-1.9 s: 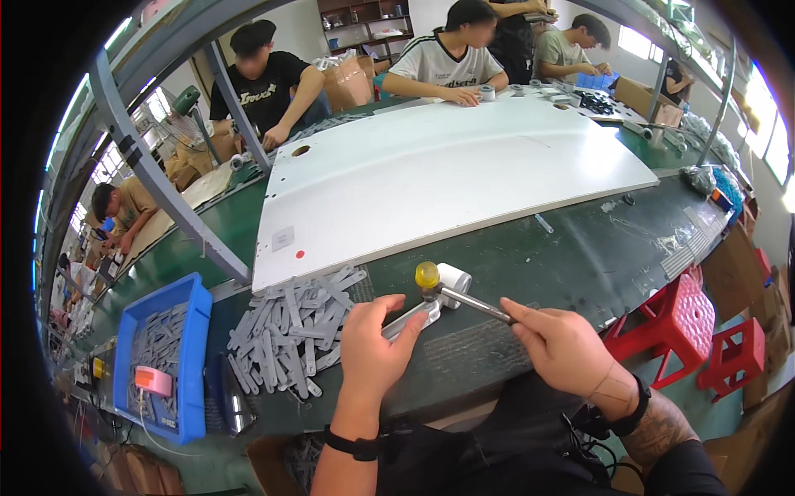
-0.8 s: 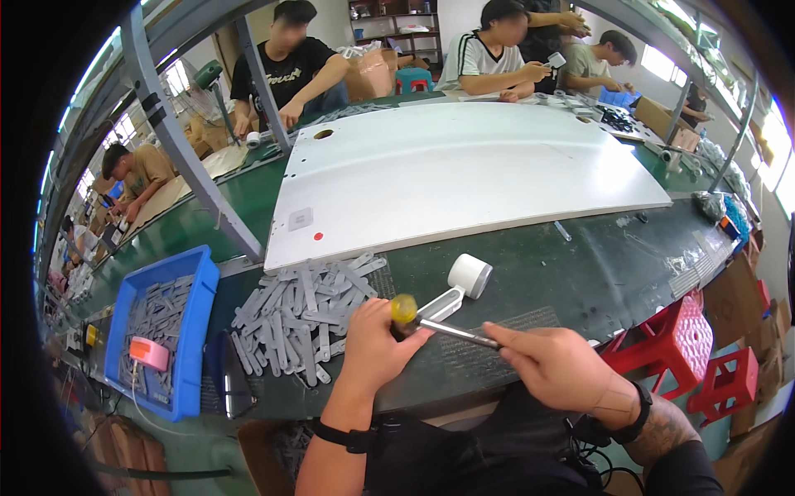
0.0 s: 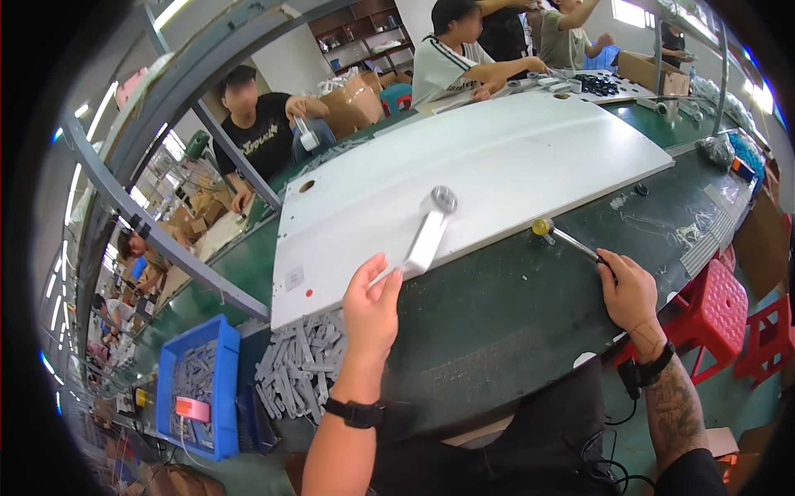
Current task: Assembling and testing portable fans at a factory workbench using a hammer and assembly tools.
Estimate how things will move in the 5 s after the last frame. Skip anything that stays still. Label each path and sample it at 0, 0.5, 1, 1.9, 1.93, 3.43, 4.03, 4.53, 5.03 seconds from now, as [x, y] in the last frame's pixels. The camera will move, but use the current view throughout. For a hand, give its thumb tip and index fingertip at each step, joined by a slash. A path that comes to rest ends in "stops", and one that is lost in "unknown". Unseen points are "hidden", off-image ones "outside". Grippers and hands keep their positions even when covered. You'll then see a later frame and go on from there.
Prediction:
yellow-faced mallet with black grip: [574, 243] [580, 258] [586, 263] stops
white handheld fan: [431, 229] [480, 99] [480, 99] hidden hidden hidden hidden hidden hidden
white handheld fan: [306, 134] [306, 134] [306, 134] [306, 134] [306, 134] [376, 303] [441, 348] stops
left hand: [400, 276]/[389, 267] [442, 318]/[433, 307] [473, 335]/[465, 323] [465, 333]/[457, 323] [465, 333]/[457, 323] [381, 274]/[375, 254] [500, 370]/[486, 355] [496, 367]/[483, 361] [496, 367]/[482, 363]
right hand: [605, 267]/[603, 253] [578, 291]/[581, 276] [473, 339]/[477, 332] [466, 341]/[479, 321] [466, 341]/[479, 321] [614, 284]/[625, 274] [508, 374]/[508, 355] [503, 380]/[512, 346] [504, 378]/[521, 340]

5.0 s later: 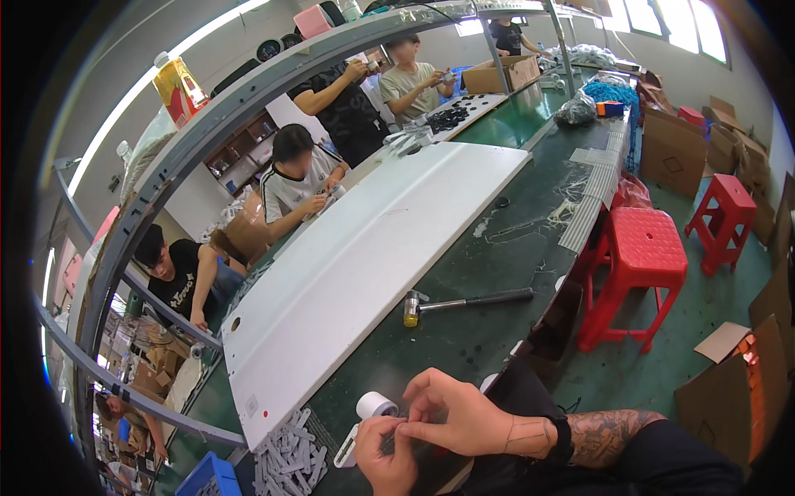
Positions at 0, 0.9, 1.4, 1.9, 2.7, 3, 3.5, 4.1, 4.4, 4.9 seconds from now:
yellow-faced mallet with black grip: [465, 303] [465, 303] [465, 303] [466, 297] [449, 353] [420, 370] [408, 411] [394, 388] [403, 417] [396, 414]
left hand: [407, 424]/[399, 424] [387, 423]/[416, 428] [388, 442]/[395, 426] [302, 441]/[303, 434] [360, 436]/[358, 423] [367, 437]/[362, 423] [373, 440]/[364, 432] [376, 439]/[366, 438] [375, 443]/[364, 443] [368, 456]/[355, 454]
right hand: [406, 430]/[410, 397] [418, 418]/[434, 401] [432, 407]/[424, 387] [504, 294]/[502, 276] [492, 371]/[497, 362] [473, 391]/[450, 366] [459, 421]/[426, 399] [446, 406]/[412, 384] [458, 429]/[423, 408] [448, 421]/[417, 402]

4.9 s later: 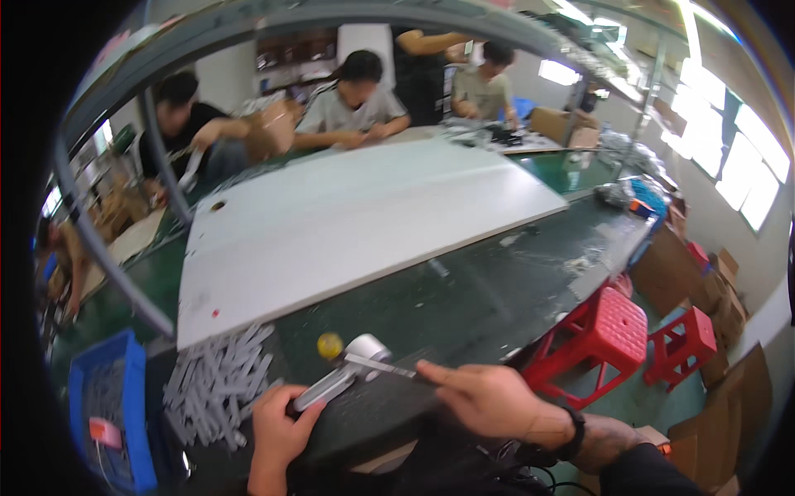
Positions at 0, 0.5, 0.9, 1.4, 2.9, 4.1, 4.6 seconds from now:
yellow-faced mallet with black grip: [385, 368] [364, 389] [362, 381] [374, 379] [472, 274] [465, 291] [477, 296]
white handheld fan: [343, 373] [352, 371] [354, 369] [355, 372] [402, 147] hidden hidden
white handheld fan: [191, 169] [191, 169] [191, 169] [191, 169] [318, 316] [358, 383] [358, 383]
left hand: [325, 403]/[310, 396] [334, 404]/[318, 395] [338, 404]/[318, 395] [339, 408]/[320, 397] [302, 355]/[289, 335] [251, 413]/[280, 453] [319, 436]/[335, 490]
right hand: [445, 394]/[424, 364] [442, 410]/[412, 382] [432, 410]/[401, 381] [442, 396]/[419, 367] [505, 302]/[502, 280] [504, 307]/[501, 291] [425, 402]/[419, 385]

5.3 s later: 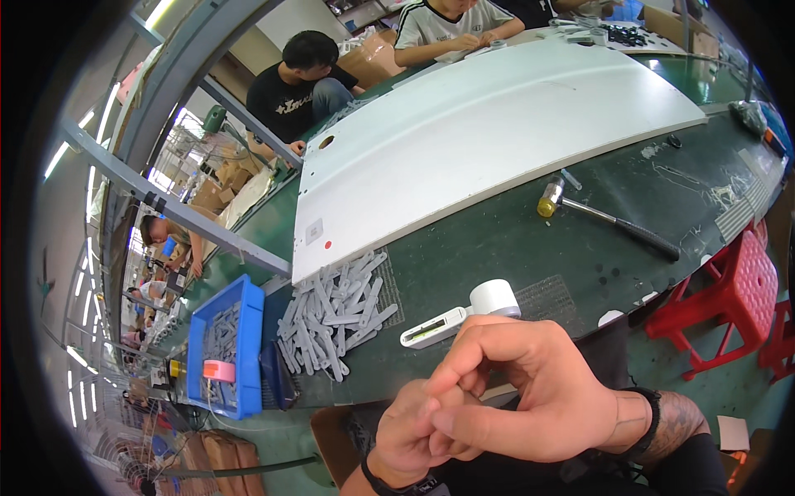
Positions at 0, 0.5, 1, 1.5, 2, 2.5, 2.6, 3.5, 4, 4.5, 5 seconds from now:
left hand: [414, 401]/[431, 447] [416, 404]/[473, 403] [423, 393]/[440, 436] [410, 394]/[456, 429] [420, 392]/[448, 434] [420, 401]/[433, 449] [419, 397]/[433, 447] [401, 382]/[423, 407] [420, 387]/[432, 404] [420, 394]/[437, 407] [427, 384]/[446, 404]
right hand: [442, 419]/[432, 393] [439, 415]/[431, 398] [440, 410]/[431, 399] [445, 403]/[429, 393] [435, 408]/[429, 399] [459, 396]/[441, 394] [458, 397]/[438, 394] [536, 414]/[518, 376] [578, 413]/[546, 387] [566, 396]/[540, 377] [536, 338]/[532, 350]

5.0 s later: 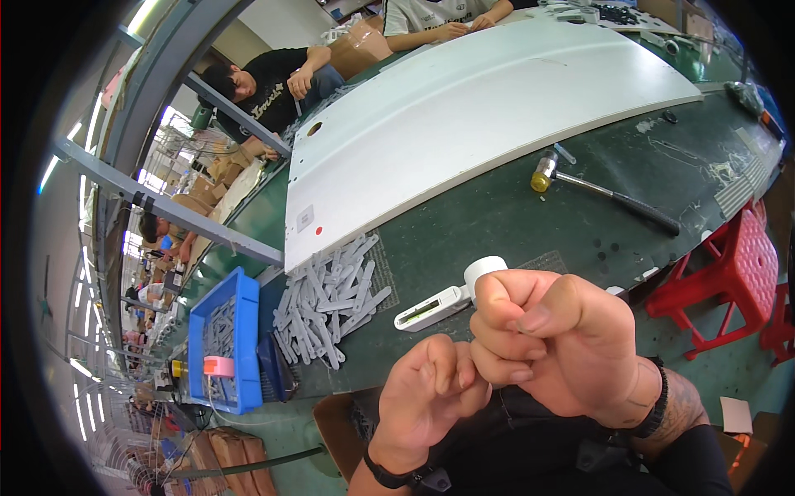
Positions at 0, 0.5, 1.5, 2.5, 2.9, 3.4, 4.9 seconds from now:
yellow-faced mallet with black grip: [606, 193] [606, 193] [606, 193] [606, 193] [606, 193] [595, 188] [510, 267]
left hand: [421, 366]/[443, 386] [352, 328]/[362, 321] [365, 376]/[401, 452] [381, 399]/[421, 442] [354, 360]/[359, 318] [361, 274]/[359, 277] [449, 301]/[441, 302]
right hand: [532, 313]/[529, 326] [573, 260]/[599, 252] [416, 388]/[402, 358] [382, 411]/[387, 405] [547, 257]/[544, 220] [630, 213]/[638, 196] [579, 317]/[555, 268]

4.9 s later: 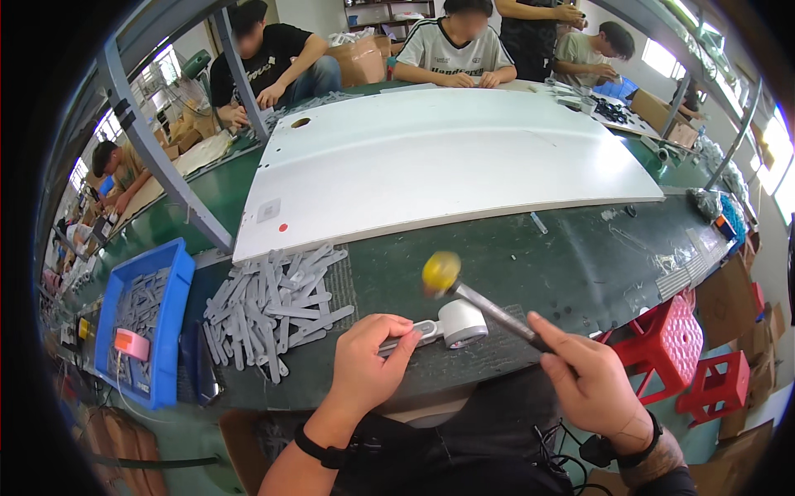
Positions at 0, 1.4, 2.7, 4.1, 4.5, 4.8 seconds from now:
yellow-faced mallet with black grip: [492, 310] [447, 341] [535, 268] [521, 264] [529, 266] [529, 266]
white handheld fan: [435, 330] [429, 329] [529, 89] stops
left hand: [416, 332]/[407, 331] [402, 357]/[383, 344] [397, 325]/[390, 324] [366, 316]/[367, 306] stops
right hand: [547, 362]/[535, 317] [521, 372]/[497, 333] [571, 289]/[578, 253] [553, 276]/[561, 277] stops

